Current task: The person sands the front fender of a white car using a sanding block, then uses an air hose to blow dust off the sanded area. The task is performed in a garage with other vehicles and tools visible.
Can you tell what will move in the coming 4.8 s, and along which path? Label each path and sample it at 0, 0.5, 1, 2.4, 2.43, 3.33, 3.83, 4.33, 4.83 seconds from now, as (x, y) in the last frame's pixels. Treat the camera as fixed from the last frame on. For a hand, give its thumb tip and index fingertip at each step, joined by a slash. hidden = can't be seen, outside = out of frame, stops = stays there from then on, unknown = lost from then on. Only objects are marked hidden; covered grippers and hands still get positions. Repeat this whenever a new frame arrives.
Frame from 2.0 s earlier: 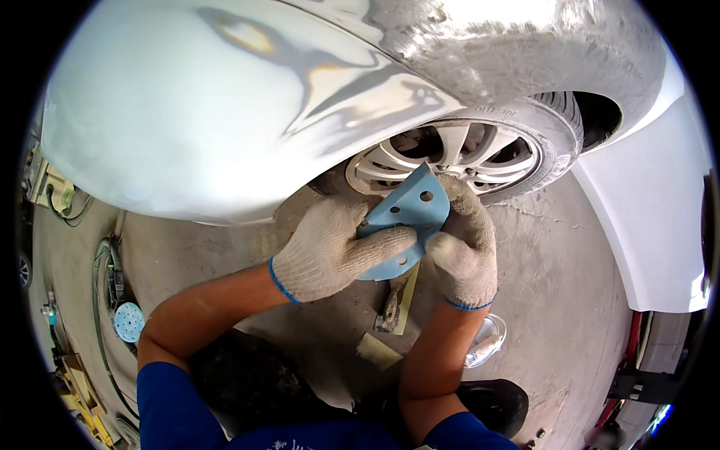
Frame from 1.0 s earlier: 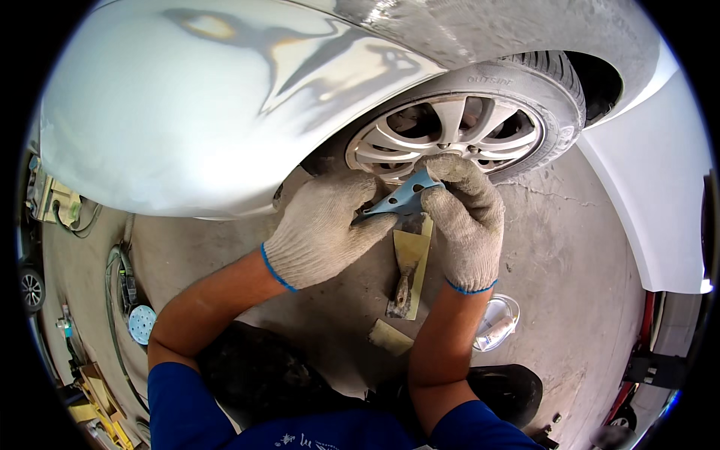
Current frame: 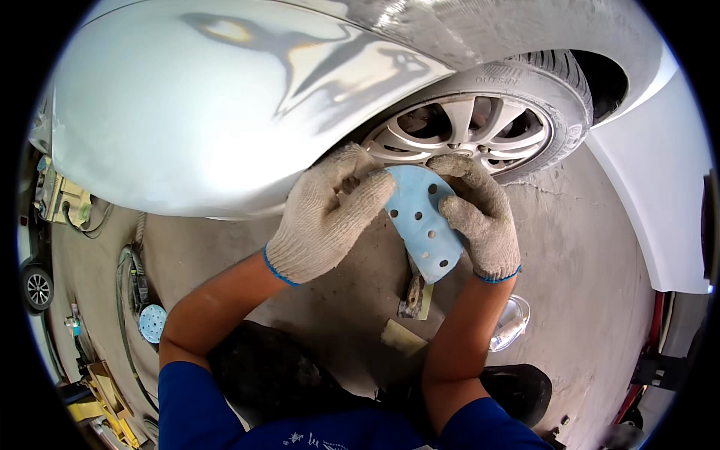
folded blue perforated sandpaper disc: (423, 220) (406, 205) (409, 206) (422, 205) (429, 196) (521, 99) (489, 80) (462, 75) (468, 70)
left hand: (388, 182)/(380, 193) (421, 236)/(417, 216) (410, 224)/(407, 213) (395, 199)/(384, 200) (395, 199)/(383, 199) (415, 221)/(399, 218) (428, 219)/(405, 222) (439, 233)/(415, 231) (440, 241)/(421, 237)
right hand: (439, 205)/(434, 164) (426, 171)/(437, 196) (428, 184)/(432, 185) (415, 200)/(410, 186) (425, 197)/(419, 183) (471, 77)/(481, 61) (420, 63)/(424, 36) (431, 81)/(428, 48) (462, 94)/(464, 62)

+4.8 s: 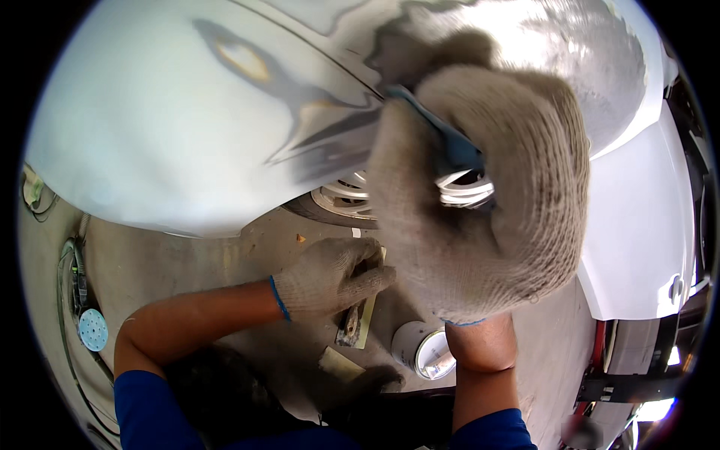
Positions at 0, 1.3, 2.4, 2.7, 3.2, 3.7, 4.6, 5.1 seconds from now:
folded blue perforated sandpaper disc: (452, 142) (471, 165) (619, 183) (584, 90) (634, 71) (611, 52) (608, 58) (587, 77)
left hand: (389, 281)/(369, 275) (385, 287)/(365, 281) (395, 297)/(419, 261) (377, 237)/(383, 190) (349, 188)/(355, 172) (349, 189)/(346, 165) (348, 194)/(336, 167) (339, 190)/(331, 164)
right hand: (440, 161)/(453, 136) (431, 154)/(435, 123) (611, 141)/(621, 117) (595, 118)/(600, 67) (515, 77)/(503, 16) (515, 84)/(501, 29) (505, 74)/(485, 18) (489, 93)/(467, 28)

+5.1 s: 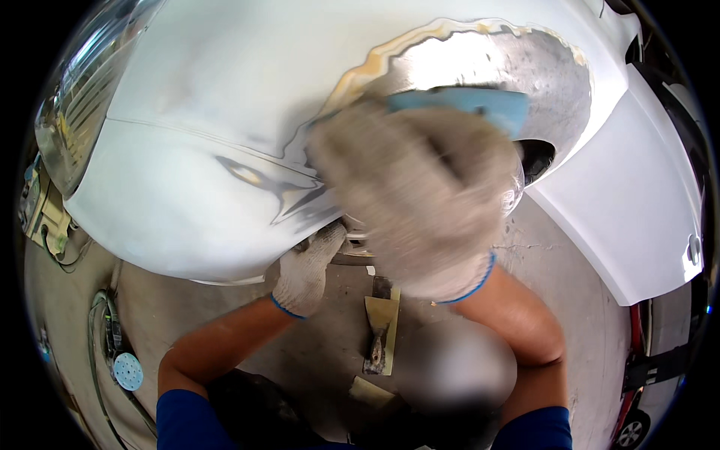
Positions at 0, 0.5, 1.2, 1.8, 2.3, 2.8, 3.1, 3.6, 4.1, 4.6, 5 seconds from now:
folded blue perforated sandpaper disc: (472, 102) (460, 117) (506, 209) (362, 150) (385, 152) (410, 142) (378, 161) (427, 136) (439, 120) (423, 120) (384, 151)
left hand: (337, 233)/(328, 213) (342, 236)/(343, 225) (337, 302)/(326, 276) unknown
right hand: (399, 147)/(363, 114) (362, 174)/(333, 134) (501, 214)/(505, 179) (362, 116)/(382, 136) (368, 106)/(356, 144) (382, 101)/(369, 142) (356, 113)/(348, 154) (378, 97)/(365, 152) (387, 95)/(380, 140) (373, 96)/(383, 121) (356, 102)/(374, 119)

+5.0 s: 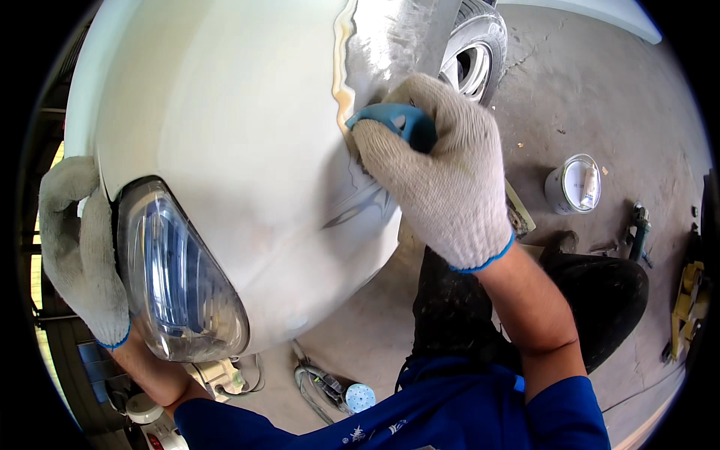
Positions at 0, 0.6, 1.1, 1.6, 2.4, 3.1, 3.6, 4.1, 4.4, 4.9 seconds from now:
folded blue perforated sandpaper disc: (401, 123) (394, 111) (389, 83) (424, 3) (434, 35) (440, 64) outside outside outside outside
left hand: (101, 194)/(93, 173) (96, 181)/(95, 168) (103, 180)/(101, 173) (99, 181)/(97, 177) (100, 173)/(96, 170) (100, 170)/(96, 162) (101, 172)/(95, 163) (106, 184)/(99, 177) (104, 191)/(97, 180) (102, 181)/(98, 177)
right hand: (354, 117)/(373, 109) (364, 113)/(384, 120) (367, 77)/(375, 91) outside (376, 6)/(378, 15) outside outside outside (423, 13)/outside (415, 51)/(381, 26)

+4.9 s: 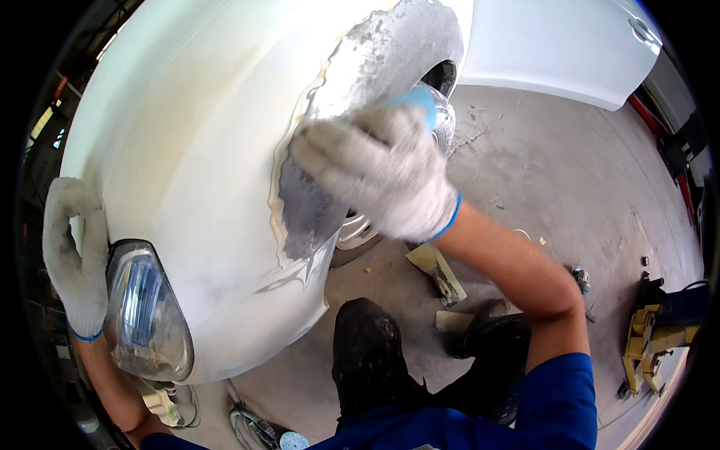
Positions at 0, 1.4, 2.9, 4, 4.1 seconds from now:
folded blue perforated sandpaper disc: (405, 102) hidden (332, 53) (386, 81) (387, 97)
right hand: (339, 167)/(312, 150) (372, 104)/(341, 71) (349, 110)/(340, 78) (351, 125)/(330, 74) (353, 134)/(331, 83)

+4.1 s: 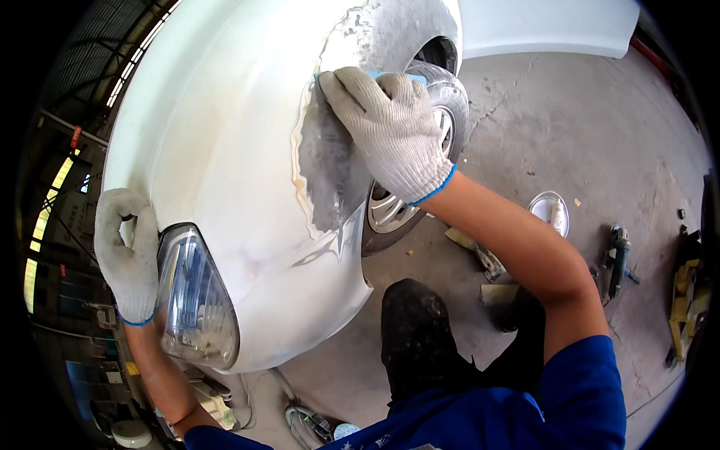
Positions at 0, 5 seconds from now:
left hand: (144, 209)/(140, 214) (310, 325)/(313, 282)

